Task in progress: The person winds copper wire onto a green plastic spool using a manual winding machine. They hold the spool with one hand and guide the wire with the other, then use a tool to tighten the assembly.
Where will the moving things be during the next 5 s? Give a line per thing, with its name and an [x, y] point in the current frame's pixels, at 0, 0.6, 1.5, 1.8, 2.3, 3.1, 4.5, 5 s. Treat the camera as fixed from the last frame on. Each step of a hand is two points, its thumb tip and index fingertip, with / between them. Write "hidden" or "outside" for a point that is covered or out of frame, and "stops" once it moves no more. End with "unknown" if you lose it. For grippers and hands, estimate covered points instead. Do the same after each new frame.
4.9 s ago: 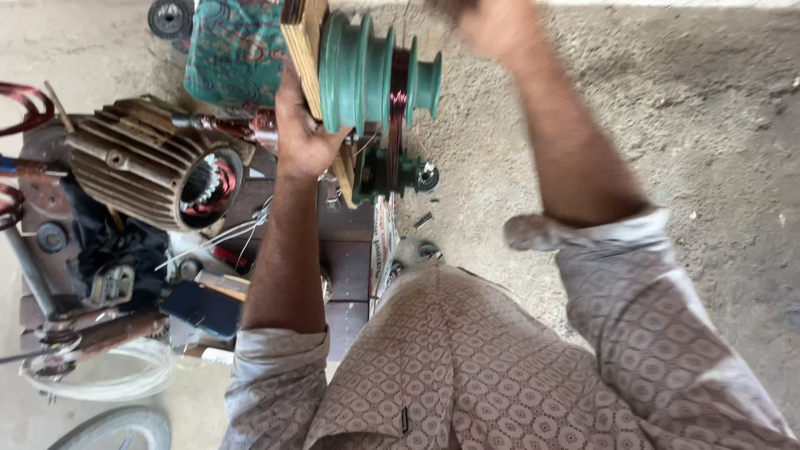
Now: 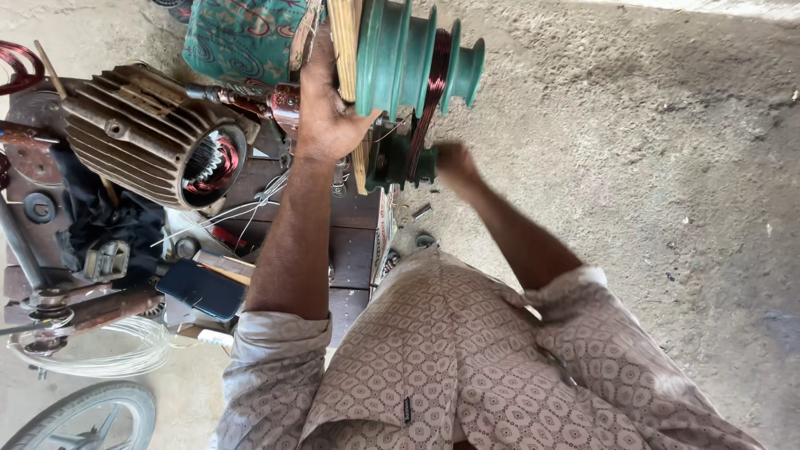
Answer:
left hand: [391, 88]/[365, 32] [386, 92]/[352, 25] [391, 85]/[355, 18] [392, 87]/[356, 19] [384, 96]/[345, 29] [384, 94]/[352, 28] stops
right hand: [419, 150]/[423, 159] [457, 1]/[457, 8] [456, 36]/[457, 50] [412, 203]/[420, 213] [476, 28]/[467, 40] [449, 3]/outside [448, 161]/[464, 170] [422, 180]/[425, 191]

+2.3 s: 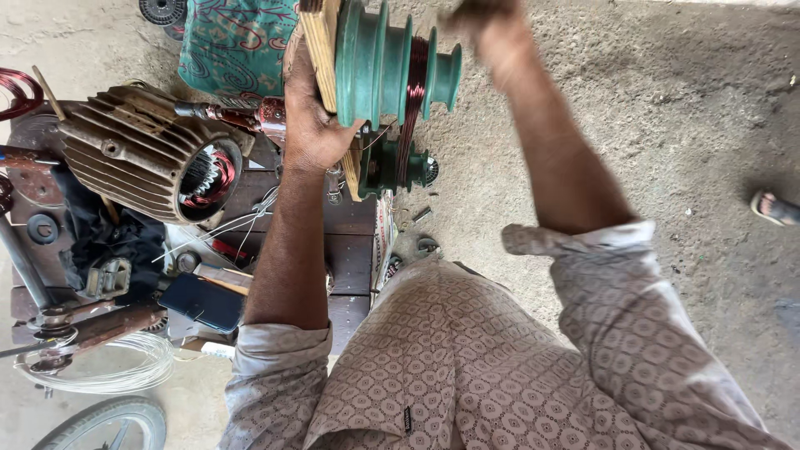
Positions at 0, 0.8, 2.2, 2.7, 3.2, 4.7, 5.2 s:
green stepped spool on wooden board: [384, 69] [387, 63] [392, 58] [392, 59] [390, 57] [388, 53] [395, 58]
copper wire coil: [414, 93] [419, 88] [424, 83] [425, 89] [420, 82] [426, 76] [422, 86]
left hand: [375, 97]/[332, 31] [374, 95]/[338, 29] [377, 92]/[339, 21] [376, 90]/[341, 27] [378, 87]/[339, 18] [373, 88]/[350, 28] [378, 83]/[342, 17]
right hand: [465, 26]/[457, 38] [435, 0]/outside [443, 159]/[459, 167] [419, 181]/[423, 193] [440, 6]/[453, 7] [435, 86]/[460, 76] [406, 202]/[417, 212]

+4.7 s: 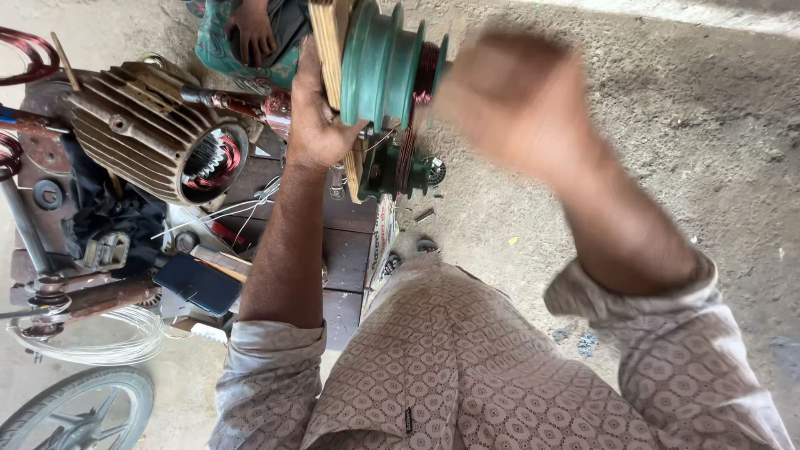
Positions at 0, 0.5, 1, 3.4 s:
left hand: [371, 100]/[351, 41] [376, 96]/[345, 29] [380, 100]/[341, 26] [380, 96]/[348, 35]
right hand: [428, 108]/[454, 100] [399, 210]/[410, 221] [447, 6]/[445, 3] [448, 15]/[449, 21]

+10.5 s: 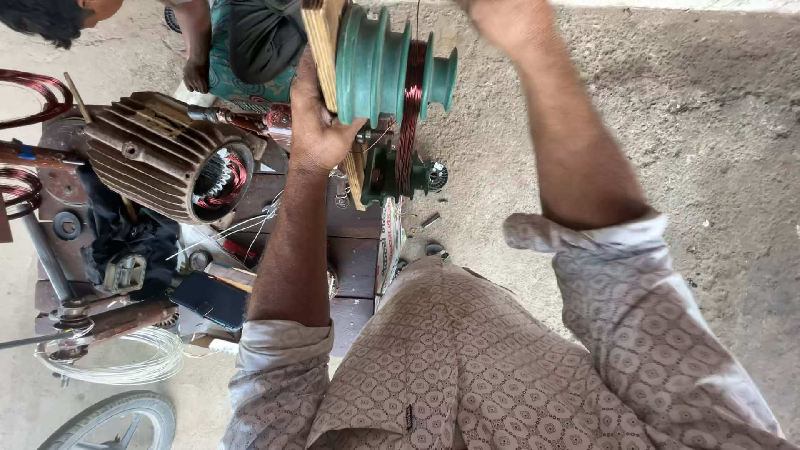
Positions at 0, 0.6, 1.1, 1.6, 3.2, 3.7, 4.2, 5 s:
right hand: outside/[456, 2] [437, 140]/[437, 160] [411, 192]/[409, 192] [455, 0]/[467, 13] [452, 32]/[453, 37] [402, 225]/[414, 235] [434, 69]/[432, 63] [436, 34]/[441, 46]

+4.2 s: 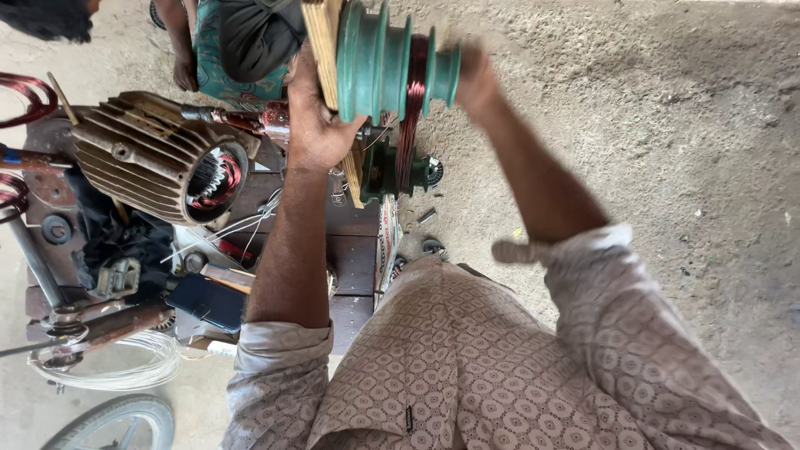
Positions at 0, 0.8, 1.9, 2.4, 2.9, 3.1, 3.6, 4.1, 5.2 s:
green stepped spool on wooden board: [385, 65] [384, 70] [388, 72] [387, 74] [390, 52] [382, 30] [379, 79] [387, 54] [401, 77]
copper wire coil: [415, 91] [413, 93] [420, 95] [423, 97] [408, 99] [411, 121] [405, 100] [422, 78] [424, 84]
left hand: [374, 95]/[341, 40] [374, 95]/[339, 38] [377, 100]/[340, 38] [369, 101]/[328, 34] [354, 118]/[345, 102] [350, 168]/[353, 167] [413, 161]/[388, 166] [441, 143]/[401, 110] [441, 130]/[415, 125]
right hand: [432, 64]/[430, 58] [434, 28]/[439, 41] [438, 53]/[430, 59] [418, 122]/[417, 121] [419, 125]/[406, 127] [419, 137]/[412, 141] [418, 114]/[406, 111] [414, 124]/[397, 121] [445, 42]/[426, 66]

